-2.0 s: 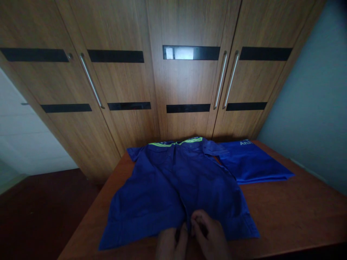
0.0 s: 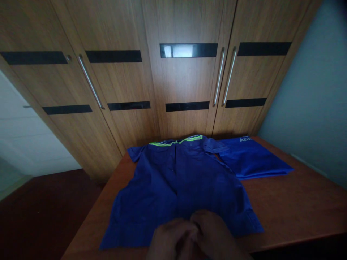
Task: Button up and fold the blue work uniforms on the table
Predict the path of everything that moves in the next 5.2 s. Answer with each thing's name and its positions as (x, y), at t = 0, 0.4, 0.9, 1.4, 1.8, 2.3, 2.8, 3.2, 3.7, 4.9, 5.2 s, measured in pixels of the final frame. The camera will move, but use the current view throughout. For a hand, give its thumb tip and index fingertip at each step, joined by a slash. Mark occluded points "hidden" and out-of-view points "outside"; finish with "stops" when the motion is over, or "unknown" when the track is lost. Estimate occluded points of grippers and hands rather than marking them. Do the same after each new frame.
left hand: (191, 232)/(198, 237) (174, 182)/(178, 184) (179, 196)/(179, 196) (180, 184)/(180, 187) (180, 190)/(183, 189) (181, 186)/(184, 184) (181, 186)/(184, 186) (181, 188)/(185, 188) (180, 186)/(184, 187) (180, 185)/(183, 185) (182, 183)/(180, 181)
right hand: (193, 225)/(193, 234) (179, 194)/(177, 184) (187, 187)/(183, 184) (185, 182)/(185, 182) (188, 179)/(186, 178) (187, 180)/(187, 183) (190, 177)/(189, 178) (192, 175)/(190, 175) (193, 176)/(191, 175) (187, 185)/(182, 179) (185, 188)/(178, 182)

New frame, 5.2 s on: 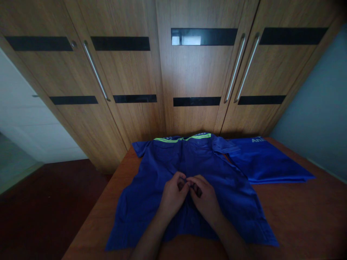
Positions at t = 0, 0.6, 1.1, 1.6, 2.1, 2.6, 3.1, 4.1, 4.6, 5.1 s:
left hand: (190, 183)/(188, 180) (188, 180)/(186, 182) (189, 181)/(187, 183) (190, 187)/(192, 183) (180, 173)/(184, 175) (179, 170)/(180, 170) (182, 162)/(181, 164) (184, 162)/(182, 160) (185, 164)/(184, 164) (183, 165)/(184, 164)
right hand: (193, 188)/(186, 181) (192, 186)/(188, 180) (193, 183)/(189, 184) (195, 183)/(192, 184) (186, 171)/(187, 171) (189, 173)/(186, 170) (189, 163)/(187, 164) (186, 168)/(185, 165) (187, 164)/(187, 163) (185, 164)/(185, 162)

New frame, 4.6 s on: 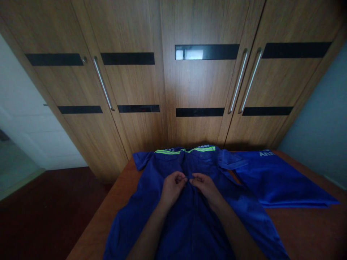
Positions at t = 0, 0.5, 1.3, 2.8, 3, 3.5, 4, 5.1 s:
left hand: (187, 180)/(186, 180) (186, 181)/(187, 179) (187, 183)/(187, 181) (189, 192)/(193, 193) (187, 192)/(191, 195) (184, 177)/(188, 175) (188, 168)/(189, 168) (189, 167)/(190, 166)
right hand: (190, 181)/(189, 179) (188, 180)/(187, 177) (191, 179)/(188, 180) (191, 175)/(193, 176) (193, 176)/(191, 175) (198, 169)/(197, 170) (198, 171)/(195, 166) (194, 174)/(192, 164)

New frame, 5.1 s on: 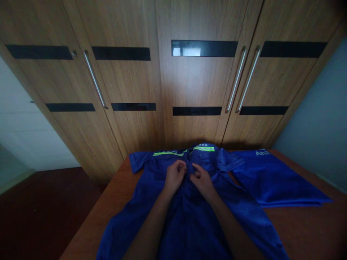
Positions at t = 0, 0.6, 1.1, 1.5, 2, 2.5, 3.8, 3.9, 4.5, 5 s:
blue work shirt with reflective stripe: (188, 196) (187, 197) (186, 198) (186, 198) (187, 200) (189, 203) (194, 211) stops
left hand: (186, 168)/(187, 166) (186, 171)/(190, 170) (185, 171)/(189, 170) (186, 167)/(184, 167) (190, 173)/(190, 172) (191, 180)/(192, 181) (190, 163)/(190, 163) (189, 162)/(189, 163) (190, 161)/(192, 163) (189, 161)/(190, 161)
right hand: (191, 175)/(189, 165) (190, 179)/(189, 169) (187, 182)/(186, 167) (185, 180)/(185, 165) (194, 170)/(192, 171) (195, 174)/(196, 180) (199, 168)/(198, 165) (200, 167)/(198, 165) (201, 165)/(199, 163) (200, 169)/(196, 161)

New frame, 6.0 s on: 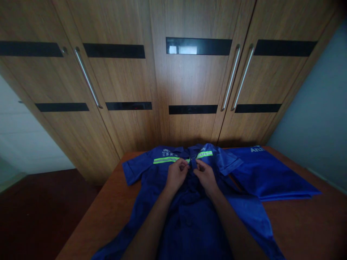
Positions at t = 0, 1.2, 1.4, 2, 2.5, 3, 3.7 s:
left hand: (187, 167)/(188, 166) (185, 167)/(188, 166) (186, 168)/(190, 168) (185, 164)/(183, 164) (188, 168)/(187, 167) (190, 175)/(190, 177) (178, 160)/(180, 160)
right hand: (194, 170)/(191, 165) (193, 175)/(190, 167) (192, 177)/(188, 164) (188, 172)/(185, 161) (193, 165)/(191, 167) (196, 164)/(194, 165) (196, 148)/(195, 145)

